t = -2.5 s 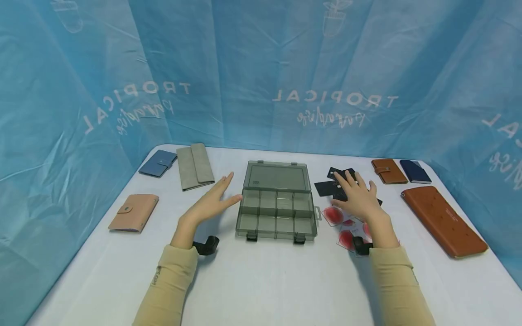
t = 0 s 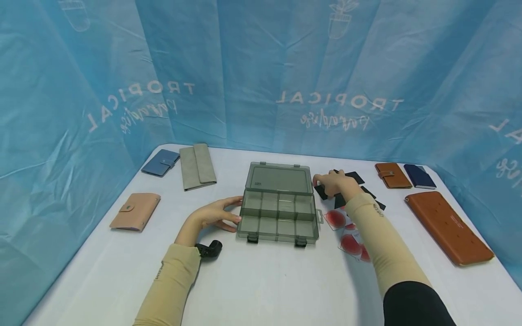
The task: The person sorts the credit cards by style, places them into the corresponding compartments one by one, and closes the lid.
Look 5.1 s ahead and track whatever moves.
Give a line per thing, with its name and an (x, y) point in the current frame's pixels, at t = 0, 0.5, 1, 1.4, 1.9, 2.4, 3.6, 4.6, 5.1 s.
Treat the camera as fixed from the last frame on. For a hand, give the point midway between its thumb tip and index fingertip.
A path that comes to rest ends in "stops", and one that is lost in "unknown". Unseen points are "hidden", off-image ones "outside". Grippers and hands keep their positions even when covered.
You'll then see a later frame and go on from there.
black credit card: (324, 191) (325, 191) (331, 182) (313, 173) (278, 192) (262, 199) (261, 206) stops
right hand: (316, 190) (317, 192) (314, 174) (312, 165) (277, 182) (265, 192) (278, 183) (353, 195) (356, 179)

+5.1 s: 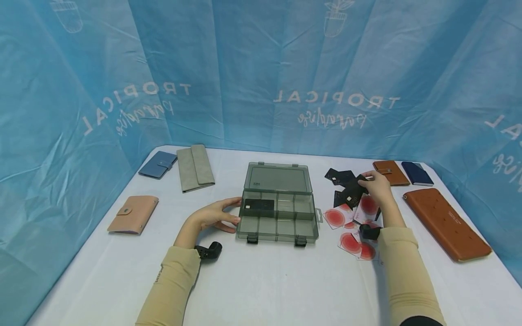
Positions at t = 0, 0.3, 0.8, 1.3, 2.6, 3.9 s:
black credit card: (354, 188) (343, 179) (301, 195) (295, 205) stops
black credit card: (335, 177) (335, 177) (335, 177) (335, 177) (336, 176) (297, 185)
right hand: (355, 178) (345, 171) (305, 188) (297, 199) (338, 175) (299, 175)

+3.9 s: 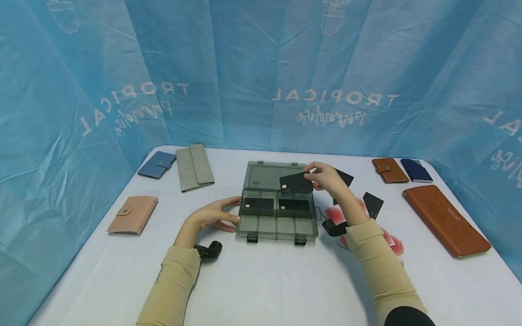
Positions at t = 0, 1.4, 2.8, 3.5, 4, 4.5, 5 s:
black credit card: (296, 184) (260, 204) stops
black credit card: (343, 177) (343, 177) (339, 177) (320, 176) (294, 202) (294, 204) (294, 207)
right hand: (298, 173) (266, 189) (338, 176) (323, 172) (296, 196) (295, 200) (328, 193)

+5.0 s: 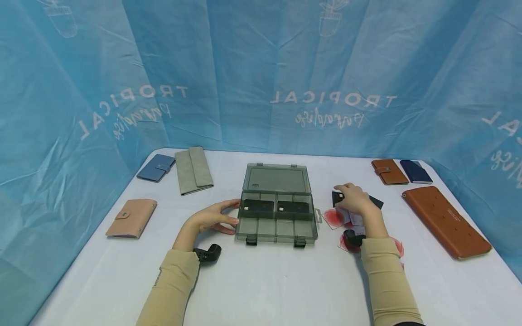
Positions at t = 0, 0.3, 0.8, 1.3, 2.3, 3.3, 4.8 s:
black credit card: (338, 198) (340, 205) (340, 198) (337, 185) (265, 203) (258, 207) (258, 207)
right hand: (327, 195) (334, 205) (331, 195) (335, 177) (266, 196) (261, 200) (360, 203)

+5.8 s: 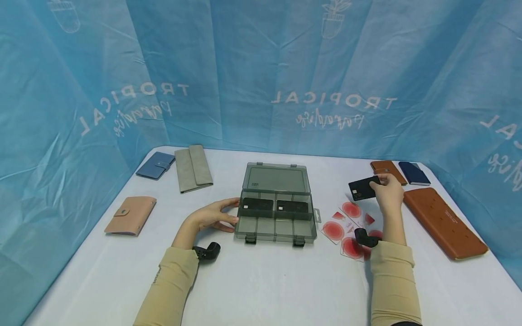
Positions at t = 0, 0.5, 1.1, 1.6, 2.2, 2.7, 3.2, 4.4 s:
black credit card: (365, 187) (316, 188) (292, 206) stops
red and white credit card: (354, 214) (354, 214) (354, 214) (354, 214) (354, 214) (351, 213) (347, 198) (267, 219)
right hand: (365, 178) (318, 181) (290, 201) (291, 201) (338, 201) (343, 210) (340, 186) (271, 213)

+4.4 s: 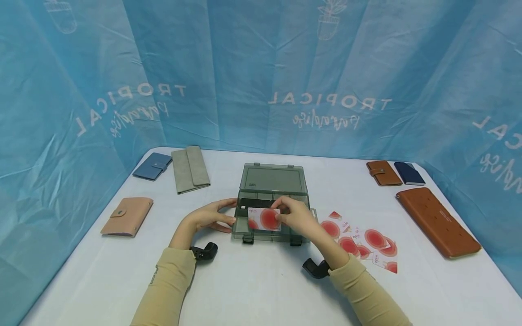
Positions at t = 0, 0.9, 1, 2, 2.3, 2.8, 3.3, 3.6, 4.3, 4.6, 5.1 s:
red and white credit card: (264, 219) (254, 226) stops
red and white credit card: (332, 227) (332, 227) (332, 227) (330, 228) (331, 218) (334, 194) (307, 195) (291, 218) (290, 227) stops
right hand: (268, 213) (261, 224) (261, 224) (324, 221) (326, 215) (334, 185) (306, 186) (284, 207) (282, 219) (295, 221) (353, 239)

